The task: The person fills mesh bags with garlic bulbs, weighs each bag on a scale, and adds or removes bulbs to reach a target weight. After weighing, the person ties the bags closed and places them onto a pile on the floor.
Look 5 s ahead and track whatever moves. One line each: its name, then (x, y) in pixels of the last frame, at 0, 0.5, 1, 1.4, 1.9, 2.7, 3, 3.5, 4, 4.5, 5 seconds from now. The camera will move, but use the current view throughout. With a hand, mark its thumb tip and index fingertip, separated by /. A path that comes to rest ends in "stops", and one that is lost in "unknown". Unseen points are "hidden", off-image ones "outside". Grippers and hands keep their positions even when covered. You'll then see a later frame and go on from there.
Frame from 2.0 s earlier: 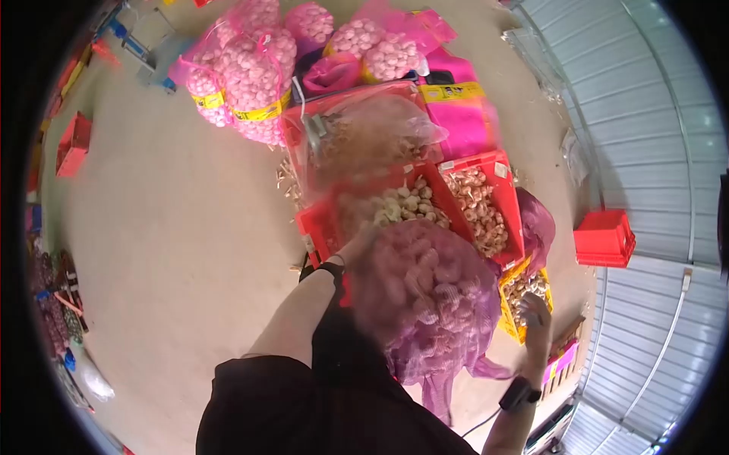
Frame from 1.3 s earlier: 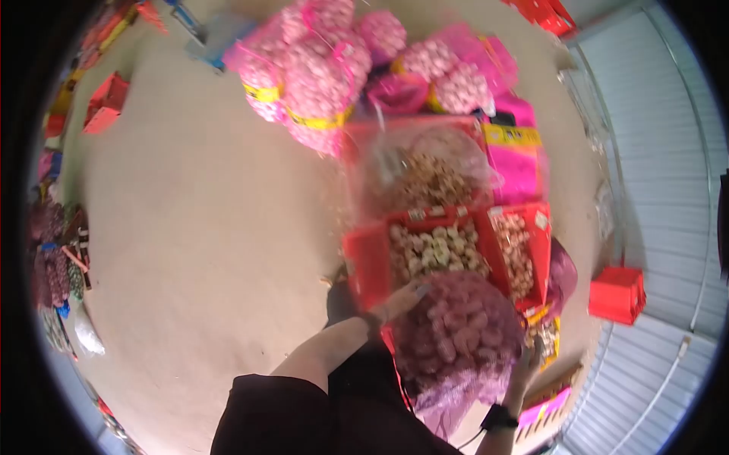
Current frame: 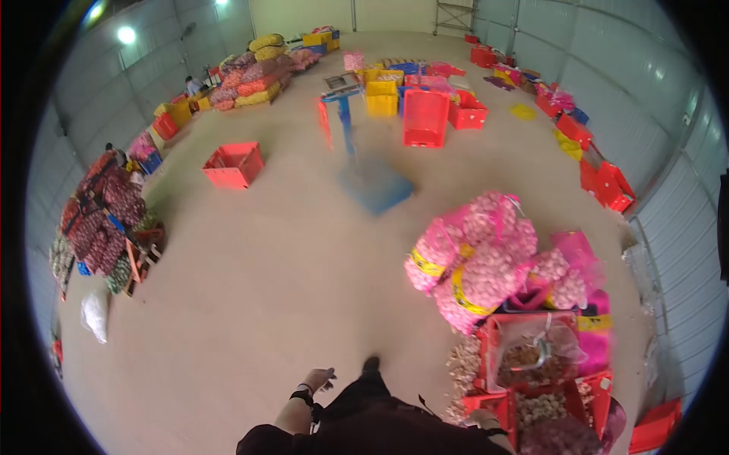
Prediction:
left hand: (332, 369)/(333, 373) (304, 294)/(304, 303) (321, 229)/(322, 236) (300, 187)/(303, 192) (327, 183)/(327, 186) (338, 161)/(340, 165) (347, 171)/(349, 175) (260, 102)/(257, 103) (346, 59)/(349, 62) (437, 170)/(434, 178) (447, 229)/(445, 227)
right hand: (460, 417)/(456, 417) (437, 313)/(440, 314) (451, 218)/(453, 221) (383, 124)/(382, 125) (362, 80)/(360, 79) (354, 81)/(355, 80) (373, 94)/(373, 95) (414, 141)/(413, 146) (409, 231)/(411, 240) (448, 219)/(457, 230) (457, 244)/(458, 248)

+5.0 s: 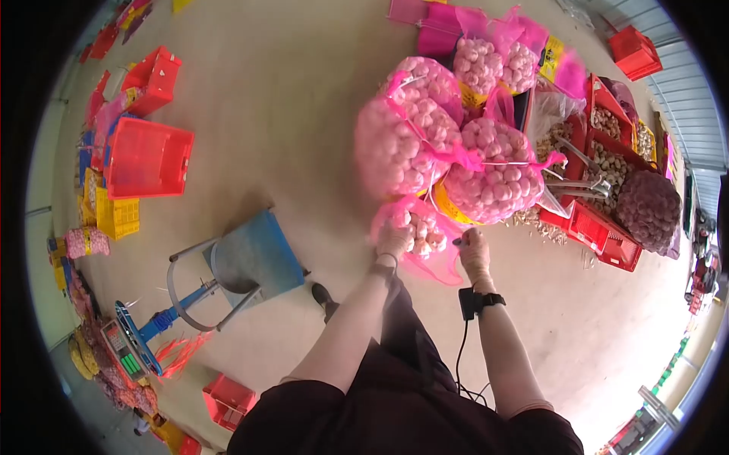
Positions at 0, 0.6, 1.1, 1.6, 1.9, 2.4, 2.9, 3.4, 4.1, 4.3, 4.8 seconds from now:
pink mesh bag of garlic with yellow label: (419, 237) (405, 246) (408, 263) (340, 258) (276, 259) (198, 292) (211, 290) stops
left hand: (406, 229)/(393, 223) (363, 278)/(369, 288) (375, 286)/(374, 285) (277, 312)/(278, 300) (247, 343)/(246, 333) (171, 339)/(175, 334) (197, 333)/(195, 336) (201, 342)/(205, 341) (211, 369)/(220, 360) (218, 373)/(227, 368) (190, 362)/(193, 361)
right hand: (458, 239)/(464, 238) (436, 284)/(448, 269) (441, 293)/(443, 291) (356, 265)/(360, 264) (287, 239)/(273, 240) (145, 297)/(150, 296) (166, 286)/(165, 281) (167, 284)/(168, 281) (167, 217)/(171, 211) (204, 182)/(208, 176) (270, 215)/(274, 212)

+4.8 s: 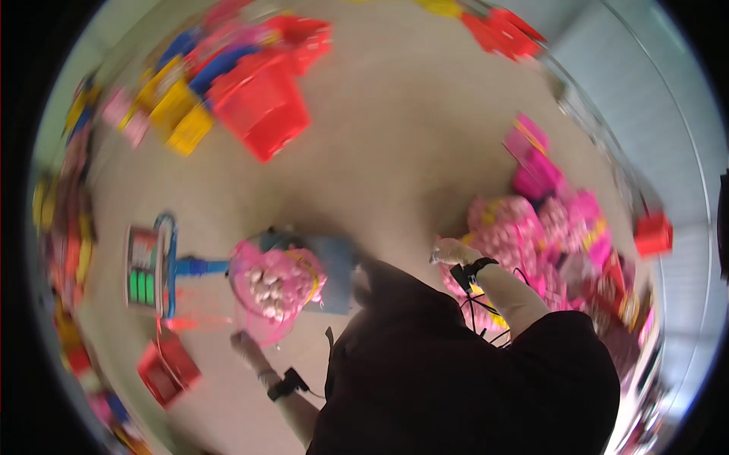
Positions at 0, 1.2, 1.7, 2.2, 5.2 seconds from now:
left hand: (243, 331)/(245, 331) (398, 295)/(391, 296) (437, 288)/(431, 290) (477, 334)/(474, 337) unknown
right hand: (433, 260)/(432, 259) (530, 350)/(530, 349) (549, 348)/(549, 348) (554, 308)/(552, 308) unknown

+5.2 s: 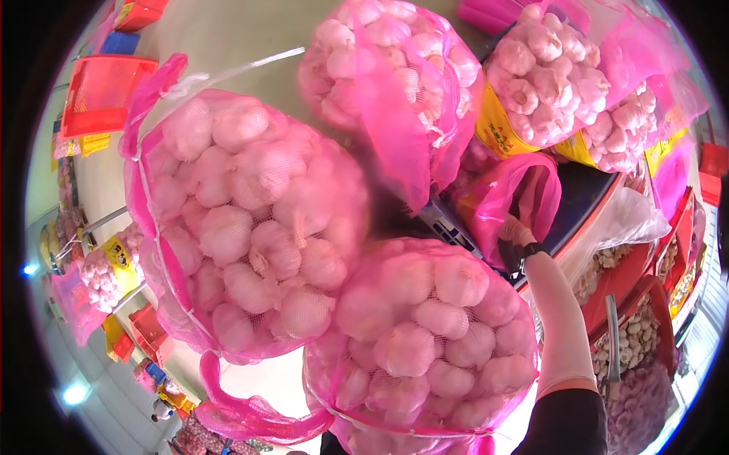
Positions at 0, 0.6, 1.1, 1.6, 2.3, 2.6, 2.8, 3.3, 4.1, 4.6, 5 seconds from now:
handful of garlic bulbs: hidden (509, 232) (640, 426) hidden hidden hidden hidden (85, 354) (121, 387) (206, 431) (163, 318)

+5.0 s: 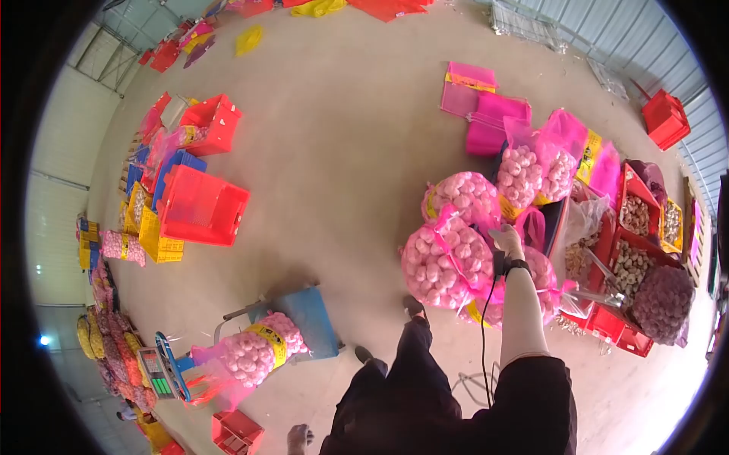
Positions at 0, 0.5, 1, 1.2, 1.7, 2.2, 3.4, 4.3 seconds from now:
pink mesh bag of garlic with yellow label: (255, 351) (255, 351) (255, 351) (255, 351) (255, 351) (255, 351) (240, 360) (291, 392)
handful of garlic bulbs: (481, 246) (479, 188) (463, 211) hidden hidden hidden hidden hidden
left hand: (304, 426)/(306, 427) (302, 422)/(305, 424) (298, 413)/(301, 414) (304, 415)/(307, 417) (303, 425)/(307, 427) (308, 415)/(312, 417) (238, 396)/(228, 392) (250, 405)/(260, 415)
right hand: (490, 231)/(498, 228) (474, 191)/(474, 186) (460, 218)/(454, 213) (478, 223)/(478, 222) (476, 188)/(479, 183) (480, 165)/(477, 156) (193, 364)/(190, 350) (310, 409)/(310, 407)

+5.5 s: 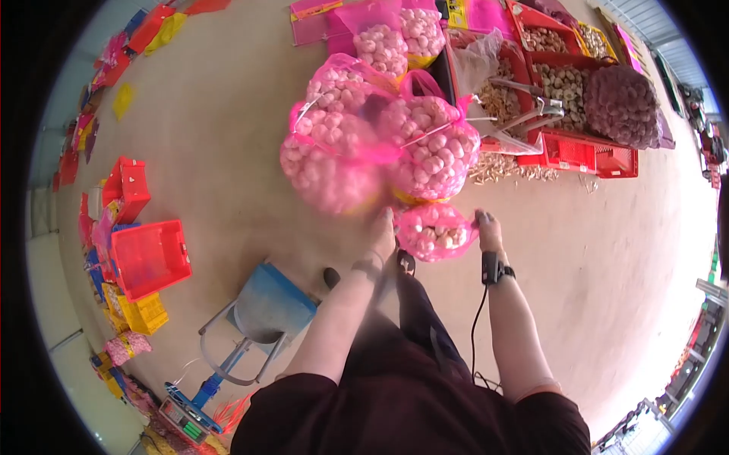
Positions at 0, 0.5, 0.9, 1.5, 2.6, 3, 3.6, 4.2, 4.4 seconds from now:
pink mesh bag of garlic with yellow label: (342, 89) (342, 89) (342, 89) (340, 97) (274, 137) (234, 202) (224, 334) (235, 345) (238, 343)
left hand: (388, 214)/(391, 214) (333, 184)/(340, 191) (222, 127)/(227, 132) (321, 72)/(324, 42) (231, 88)/(222, 91) (188, 203)/(181, 201) (197, 354)/(197, 355) (223, 380)/(221, 376) (229, 377)/(226, 373)
right hand: (480, 211)/(476, 215) (447, 156)/(445, 158) (349, 92)/(357, 87) (270, 111)/(273, 113) (230, 169)/(229, 173) (178, 256)/(175, 257) (168, 373)/(164, 369) (191, 387)/(188, 385) (189, 383)/(187, 381)

